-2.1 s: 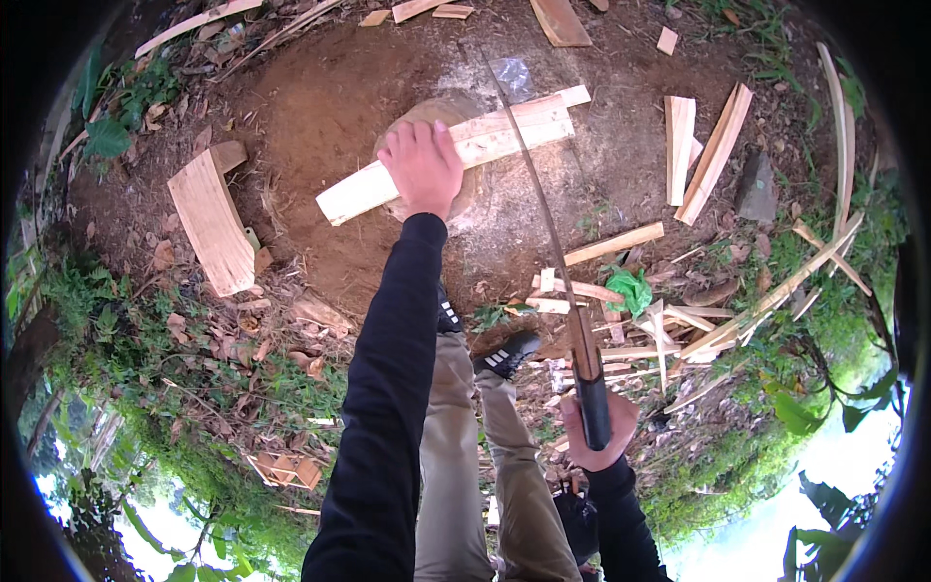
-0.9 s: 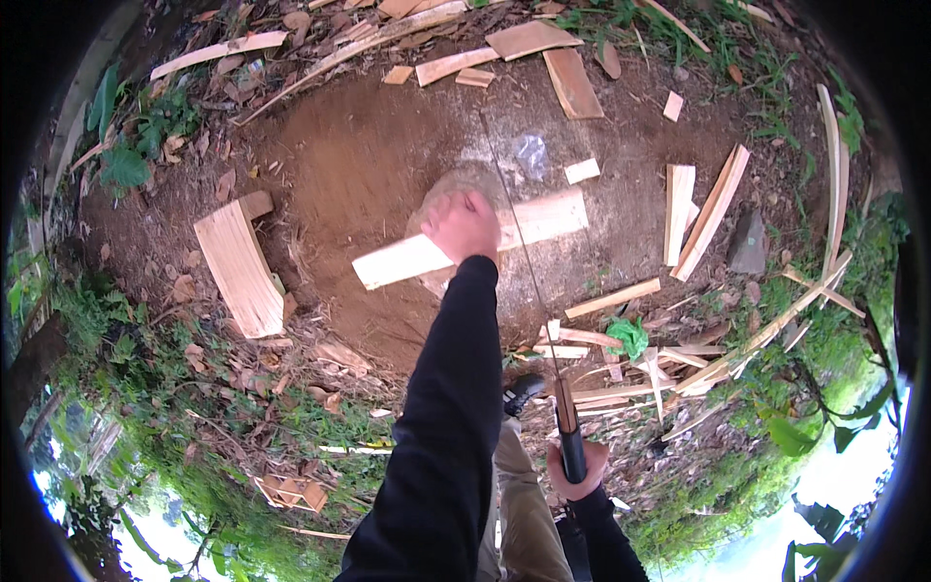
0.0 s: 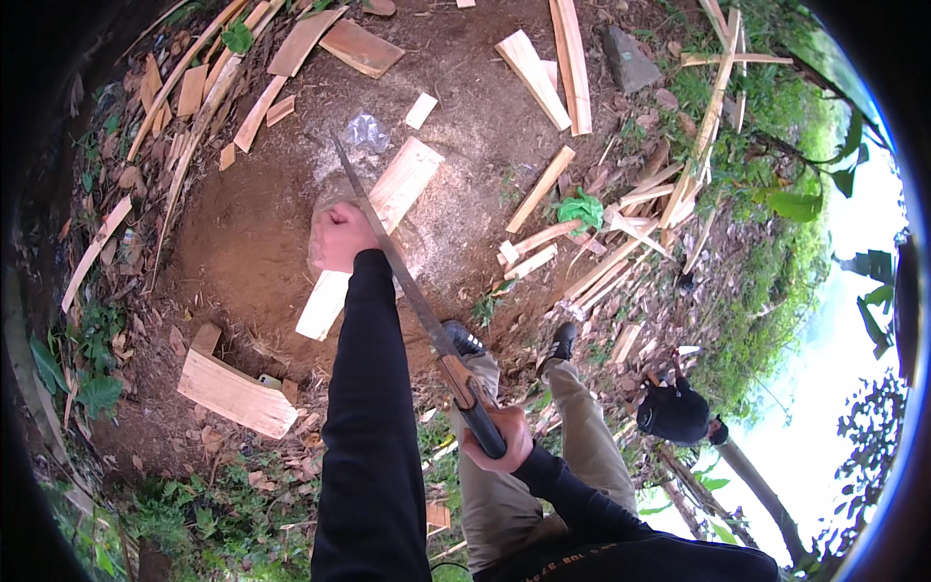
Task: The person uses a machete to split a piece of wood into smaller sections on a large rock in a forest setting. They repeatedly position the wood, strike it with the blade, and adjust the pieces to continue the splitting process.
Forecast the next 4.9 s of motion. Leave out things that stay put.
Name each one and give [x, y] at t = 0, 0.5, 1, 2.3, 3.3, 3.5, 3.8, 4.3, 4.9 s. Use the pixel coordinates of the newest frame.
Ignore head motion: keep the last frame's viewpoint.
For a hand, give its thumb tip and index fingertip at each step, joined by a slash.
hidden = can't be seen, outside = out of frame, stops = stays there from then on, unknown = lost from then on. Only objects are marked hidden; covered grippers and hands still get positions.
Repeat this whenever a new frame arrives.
hand saw with black and wooden handle: [428, 320] [453, 308] [474, 283] [487, 272] [477, 264] [459, 254] [472, 264] [458, 254] [472, 256]
left hand: [339, 211]/[345, 225] [347, 211]/[340, 219] [349, 208]/[344, 216] [344, 216]/[344, 224] [355, 224]/[348, 226] stops
right hand: [470, 442]/[478, 437] [505, 409]/[513, 403] [541, 371]/[552, 369] [559, 351]/[566, 350] [540, 342]/[544, 342] [526, 334]/[533, 334] [534, 341]/[541, 342] [524, 333]/[530, 331] [532, 339]/[536, 338]

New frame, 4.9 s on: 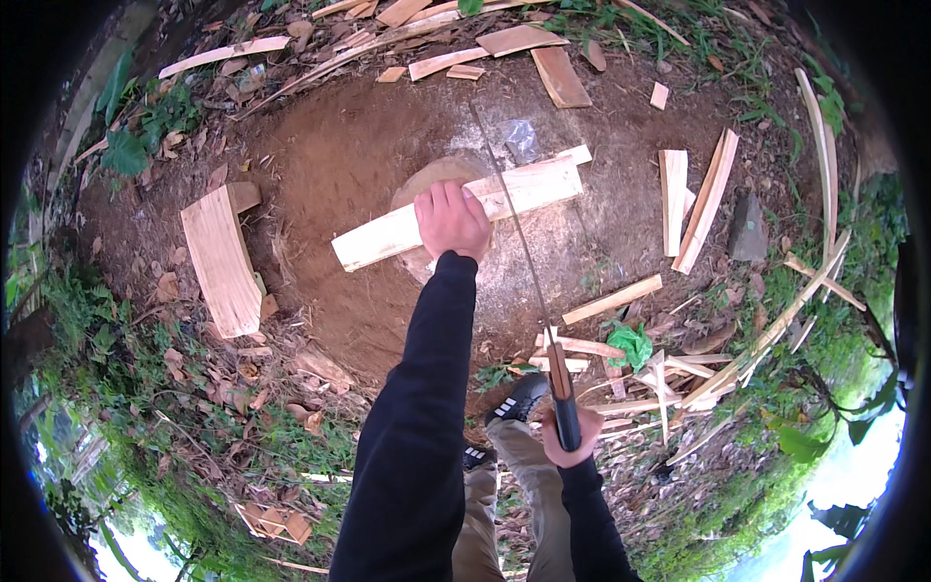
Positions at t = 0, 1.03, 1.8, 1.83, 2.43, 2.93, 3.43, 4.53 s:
hand saw with black and wooden handle: [541, 298] [542, 312] [534, 318] [533, 318] [541, 313] [539, 302] [540, 294] [533, 282]
left hand: [466, 192]/[460, 188] [465, 193]/[460, 185] [463, 191]/[456, 186] [463, 190]/[456, 185] [461, 189]/[452, 188] [458, 172]/[452, 185] [459, 179]/[450, 187] [464, 185]/[454, 194]
right hand: [544, 413]/[549, 414] [550, 430]/[555, 434] [543, 435]/[548, 440] [542, 432]/[546, 436] [550, 437]/[554, 437] [553, 431]/[561, 433] [557, 431]/[567, 439] [544, 430]/[564, 439]

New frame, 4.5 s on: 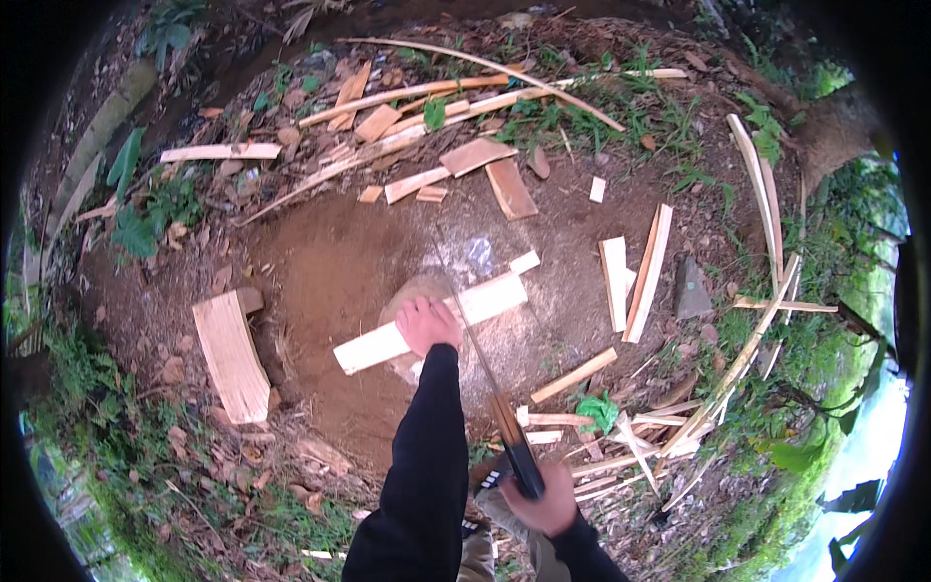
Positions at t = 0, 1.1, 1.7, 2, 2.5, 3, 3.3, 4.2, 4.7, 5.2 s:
hand saw with black and wooden handle: [490, 378] [483, 360] [495, 386] [501, 395] [493, 358] [482, 355] [489, 353] [490, 379] [493, 397] [510, 424]
right hand: [507, 482]/[524, 488] [498, 459]/[516, 464] [508, 485]/[523, 488] [513, 493]/[523, 497] [506, 457]/[522, 462] [498, 451]/[516, 460] [501, 451]/[514, 459] [504, 481]/[518, 488] [491, 522]/[510, 507] [523, 525]/[536, 532]

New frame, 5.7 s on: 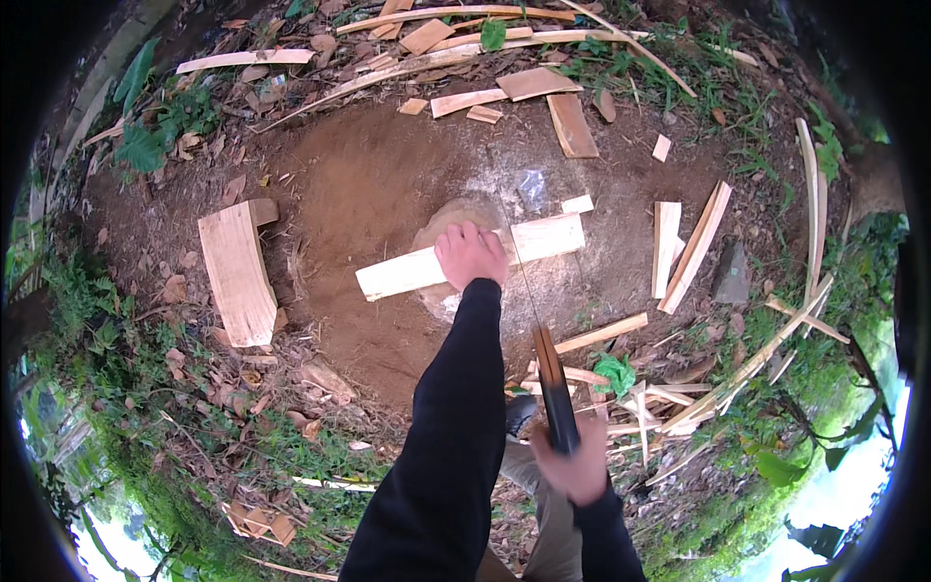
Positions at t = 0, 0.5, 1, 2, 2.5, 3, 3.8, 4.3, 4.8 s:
hand saw with black and wooden handle: [537, 320] [535, 317] [545, 349] [537, 346] [551, 359] [541, 294] [540, 281] [540, 320] [558, 371]
left hand: [484, 230]/[474, 233] [481, 234]/[472, 239] [477, 225]/[467, 230] [467, 217]/[462, 223] stops
right hand: [536, 433]/[547, 446] [542, 432]/[554, 442] [540, 445]/[549, 451] [537, 456]/[550, 462] [554, 479]/[565, 486] [546, 413]/[564, 425] [546, 399]/[557, 414] [547, 444]/[562, 453] [562, 480]/[574, 484]

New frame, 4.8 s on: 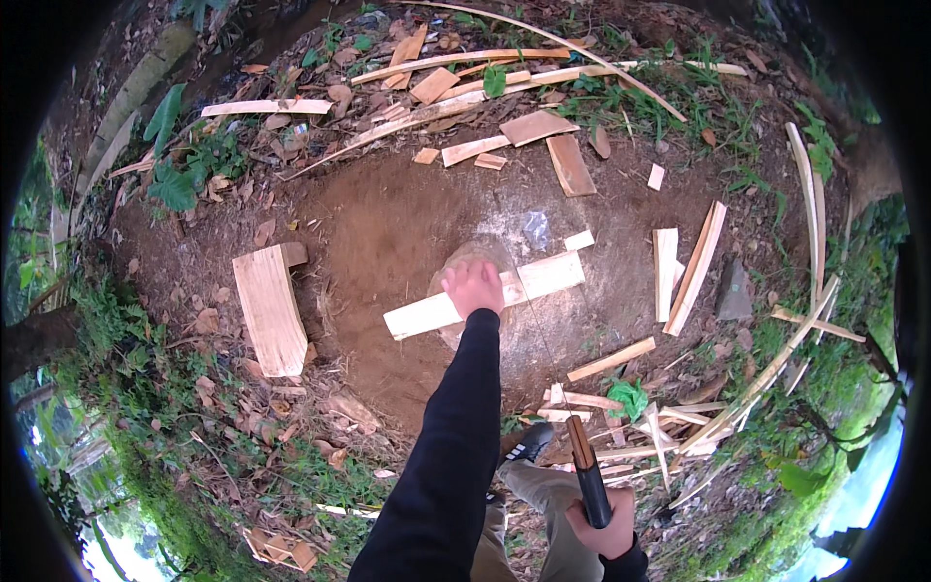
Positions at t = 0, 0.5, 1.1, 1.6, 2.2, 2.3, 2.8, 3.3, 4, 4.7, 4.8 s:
hand saw with black and wooden handle: [561, 390] [555, 365] [551, 353] [561, 387] [549, 326] [544, 327] [561, 376] [560, 388] [552, 382] [534, 318] [549, 373]
right hand: [566, 488]/[578, 492] [559, 464]/[571, 465] [551, 456]/[570, 470] [571, 504]/[585, 515] [565, 420]/[576, 431] [559, 424]/[572, 436] [569, 471]/[581, 481] [562, 488]/[576, 495] [555, 483]/[567, 490] [541, 423]/[551, 432] [555, 482]/[564, 485]

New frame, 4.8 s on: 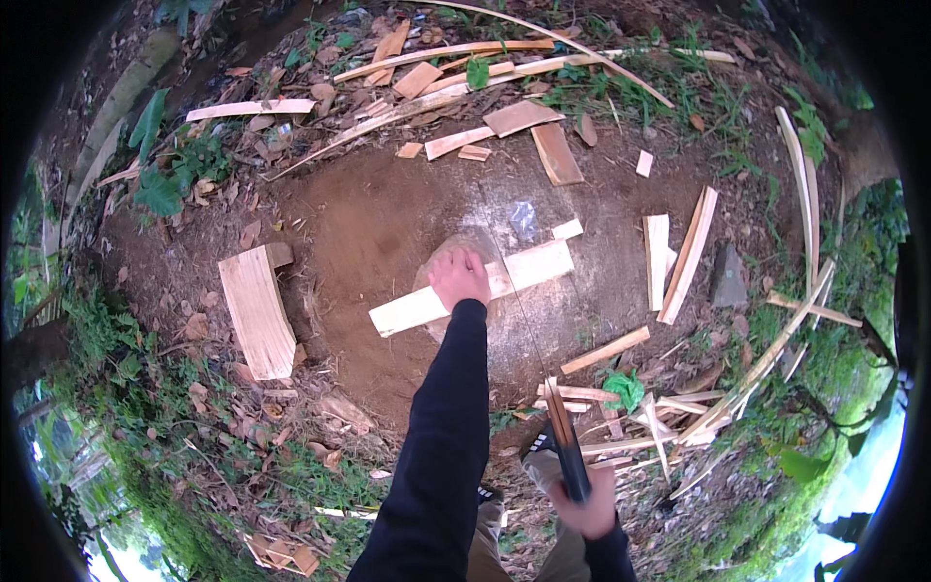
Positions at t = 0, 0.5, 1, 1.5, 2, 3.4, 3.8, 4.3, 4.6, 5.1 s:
hand saw with black and wooden handle: [544, 368] [558, 395] [551, 369] [535, 284] [529, 311] [529, 304] [528, 299] [553, 386] [535, 318] [553, 363]
left hand: [474, 252]/[470, 262] [476, 253]/[473, 264] [476, 249]/[474, 262] [482, 253]/[478, 261] [492, 265]/[487, 274] [475, 253]/[472, 265] stops
right hand: [553, 481]/[562, 484] [561, 499]/[575, 506] [554, 465]/[566, 473] [551, 394]/[563, 401] [517, 405]/[529, 416] [544, 391]/[558, 403] [546, 401]/[562, 411] [567, 504]/[574, 494] [544, 422]/[558, 421] [569, 469]/[579, 481]

